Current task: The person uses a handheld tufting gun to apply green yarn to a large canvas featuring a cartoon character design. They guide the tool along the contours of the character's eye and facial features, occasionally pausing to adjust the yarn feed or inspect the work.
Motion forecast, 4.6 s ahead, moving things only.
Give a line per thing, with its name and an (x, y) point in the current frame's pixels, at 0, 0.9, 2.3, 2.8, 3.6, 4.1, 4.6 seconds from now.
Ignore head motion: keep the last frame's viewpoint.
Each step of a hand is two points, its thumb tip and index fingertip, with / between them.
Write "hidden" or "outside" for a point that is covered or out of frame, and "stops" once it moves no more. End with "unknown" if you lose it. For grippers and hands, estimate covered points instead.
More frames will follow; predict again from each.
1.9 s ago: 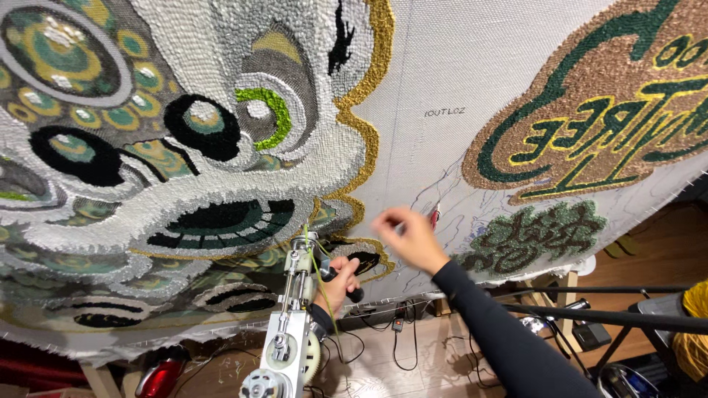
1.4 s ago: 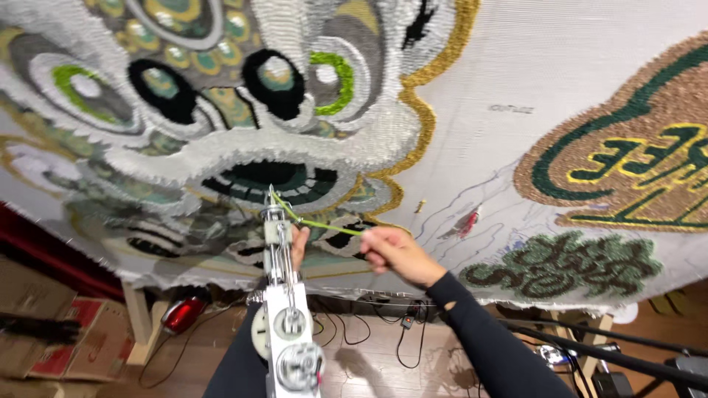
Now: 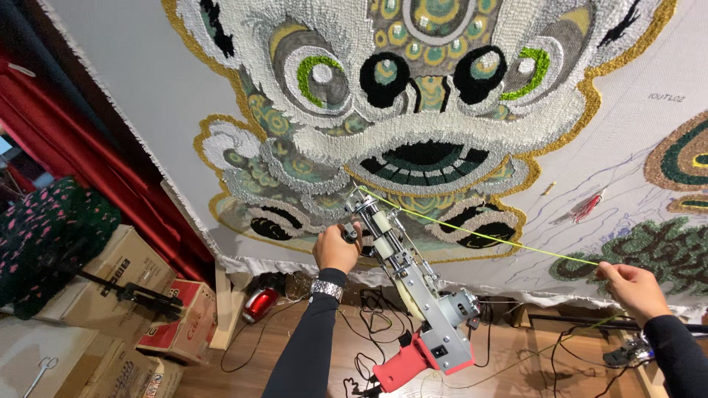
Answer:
tufting gun with red handle: (426, 310) (426, 307) (396, 267) (377, 208) (377, 211) (405, 201) (411, 190)
green yarn strand: (487, 237) (474, 243) (344, 222) (344, 222) (319, 231) (355, 230) (360, 223)
left hand: (357, 221)/(349, 240) (337, 244)/(332, 240) (337, 261)/(339, 265) (313, 223)/(314, 218) (322, 196)/(322, 198) (353, 190)/(353, 193) (368, 189)/(367, 187)
right hand: (600, 262)/(593, 275) (585, 264)/(584, 276) (443, 269)/(434, 262) (416, 252)/(398, 251) (379, 243)/(372, 250) (389, 234)/(394, 243) (385, 211)/(390, 222)

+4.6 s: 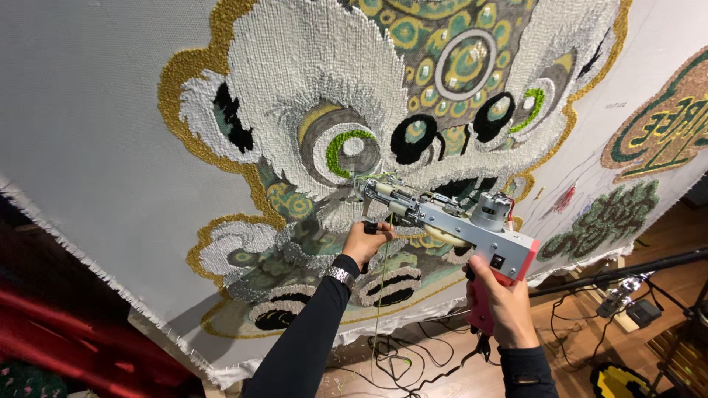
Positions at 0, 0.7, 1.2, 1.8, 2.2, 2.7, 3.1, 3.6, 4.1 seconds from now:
tufting gun with red handle: (459, 227) (460, 231) (459, 229) (449, 219) (430, 215) (426, 211) stops
green yarn strand: (383, 271) (387, 272) (384, 273) (382, 270) (371, 264) (370, 261) (369, 260) stops
left hand: (391, 236)/(389, 233) (391, 237)/(390, 234) (389, 238)/(390, 232) (384, 231)/(383, 228) (375, 218)/(367, 221) (361, 208)/(345, 224) (358, 204)/(340, 219) stops
right hand: (475, 259)/(473, 266) (476, 259)/(477, 263) (474, 257)/(477, 259) (465, 248)/(465, 256) (435, 245)/(441, 249) (427, 244)/(428, 252) (424, 239)/(427, 251) (423, 243)/(425, 253) (440, 238)/(426, 249)

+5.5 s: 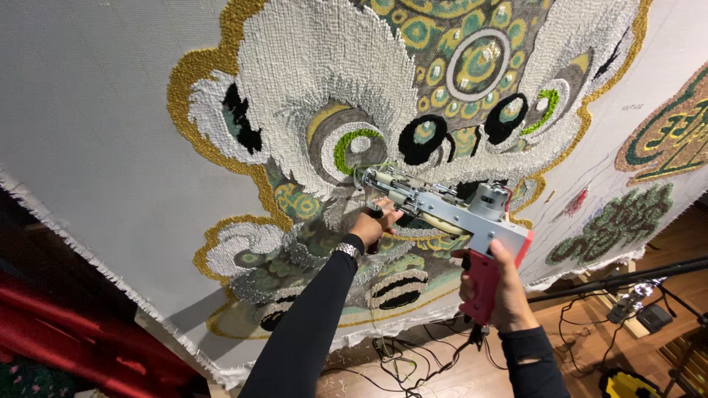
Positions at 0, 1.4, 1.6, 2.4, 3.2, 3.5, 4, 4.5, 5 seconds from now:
tufting gun with red handle: (454, 216) (464, 223) (463, 223) (426, 212) (424, 209) (428, 208) (459, 216) (468, 221) (488, 220)
green yarn strand: (373, 271) (388, 271) (389, 272) (377, 262) (395, 260) (383, 256) (385, 265) (397, 265) (398, 262)
left hand: (397, 211)/(393, 202) (403, 225)/(400, 232) (402, 227)/(399, 230) (362, 216)/(349, 225) (352, 210)/(345, 214) (357, 208)/(349, 214) (400, 216)/(397, 210) (406, 224)/(406, 228) (412, 213)/(409, 216)
right hand: (496, 244)/(457, 255) (509, 247)/(466, 260) (508, 247)/(465, 260) (446, 239)/(439, 247) (442, 240)/(434, 252) (448, 239)/(436, 247) (505, 244)/(463, 254) (514, 251)/(472, 261) (537, 257)/(483, 263)

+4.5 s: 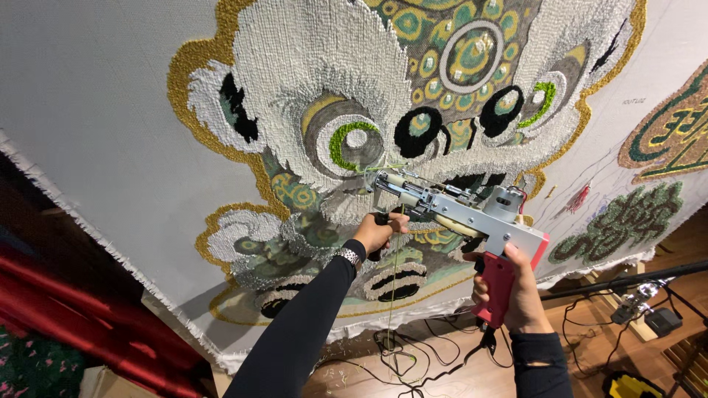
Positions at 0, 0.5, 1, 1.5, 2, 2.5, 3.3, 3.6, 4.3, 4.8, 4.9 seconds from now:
tufting gun with red handle: (467, 218) (487, 217) (492, 218) (488, 225) (504, 236) (479, 231) (464, 221) (457, 218) (415, 217) (417, 212) (418, 211)
green yarn strand: (396, 260) (397, 257) (400, 254) (351, 246) (364, 267) (403, 262) (389, 269) (386, 265) (370, 259) stops
left hand: (406, 219)/(406, 224) (412, 208)/(409, 212) (411, 209)/(413, 212) (372, 192)/(376, 192) (381, 253)/(372, 224) (409, 227)/(410, 219) (404, 227)/(399, 219) (400, 225)/(396, 218) (358, 202)/(340, 213) stops
right hand: (511, 248)/(470, 257) (533, 254)/(480, 259) (542, 261)/(487, 261) (532, 267)/(484, 271) (546, 273)/(494, 276) (529, 263)/(485, 268) (503, 251)/(467, 261) (497, 246)/(463, 258) (423, 248)/(420, 255) (427, 242)/(415, 256) (427, 241)/(416, 258)

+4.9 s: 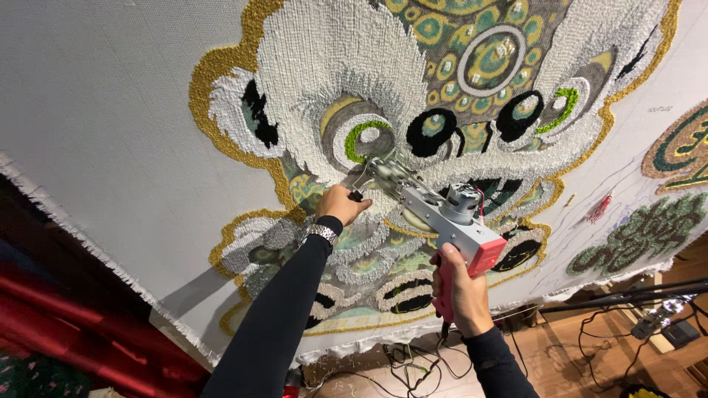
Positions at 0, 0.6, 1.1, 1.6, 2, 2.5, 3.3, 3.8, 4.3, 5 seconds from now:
tufting gun with red handle: (435, 216) (454, 221) (487, 222) (507, 231) (494, 230) (483, 231) (479, 227) (475, 223) (460, 215) (436, 214)
green yarn strand: (387, 260) (393, 262) (415, 262) (365, 246) (371, 241) (406, 274) (404, 273) (400, 274) (395, 267) (382, 262)
left hand: (370, 203)/(352, 213) (395, 217)/(391, 204) (428, 216)/(424, 218) (367, 179)/(381, 188) (370, 182)/(376, 184) (409, 244)/(402, 222) (418, 230)/(416, 237) (417, 232)/(408, 238) (407, 221)/(402, 225) (379, 204)/(369, 217)
right hand: (447, 245)/(435, 262) (483, 251)/(454, 256) (534, 261)/(485, 266) (553, 272)/(497, 273) (539, 272)/(490, 273) (533, 271)/(486, 275) (521, 259)/(482, 267) (516, 254)/(482, 265) (488, 245)/(464, 254) (448, 246)/(448, 257)

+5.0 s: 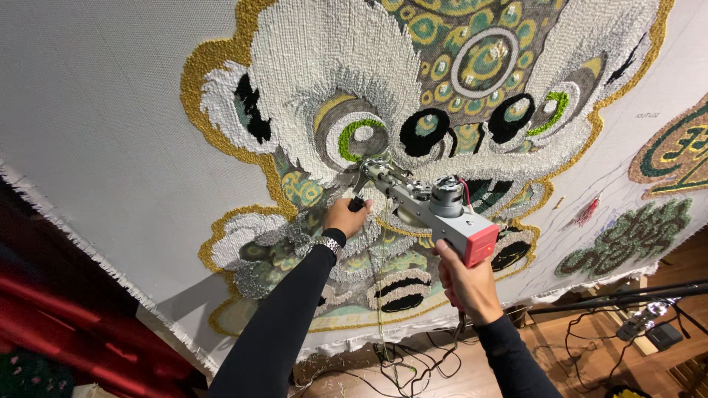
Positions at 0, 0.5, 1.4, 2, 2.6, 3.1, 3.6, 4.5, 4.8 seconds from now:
tufting gun with red handle: (429, 212) (435, 207) (467, 205) (474, 213) (470, 210) (442, 209) (430, 212) (451, 213) (473, 219)
green yarn strand: (374, 260) (382, 256) (407, 258) (399, 265) (398, 264) (385, 261) (381, 256) (396, 263) (415, 264)
left hand: (372, 202)/(361, 215) (372, 196)/(364, 207) (411, 209)/(406, 202) (414, 222)/(413, 225) (414, 218)/(406, 224) (386, 208)/(370, 222) (371, 202)/(361, 212) (398, 218)/(393, 199) (417, 216)/(416, 215)
right hand: (441, 243)/(440, 255) (449, 237)/(441, 250) (511, 233)/(468, 242) (521, 244)/(478, 253) (511, 239)/(472, 251) (465, 237)/(447, 244) (445, 242)/(440, 254) (489, 247)/(457, 252) (521, 254)/(476, 259)

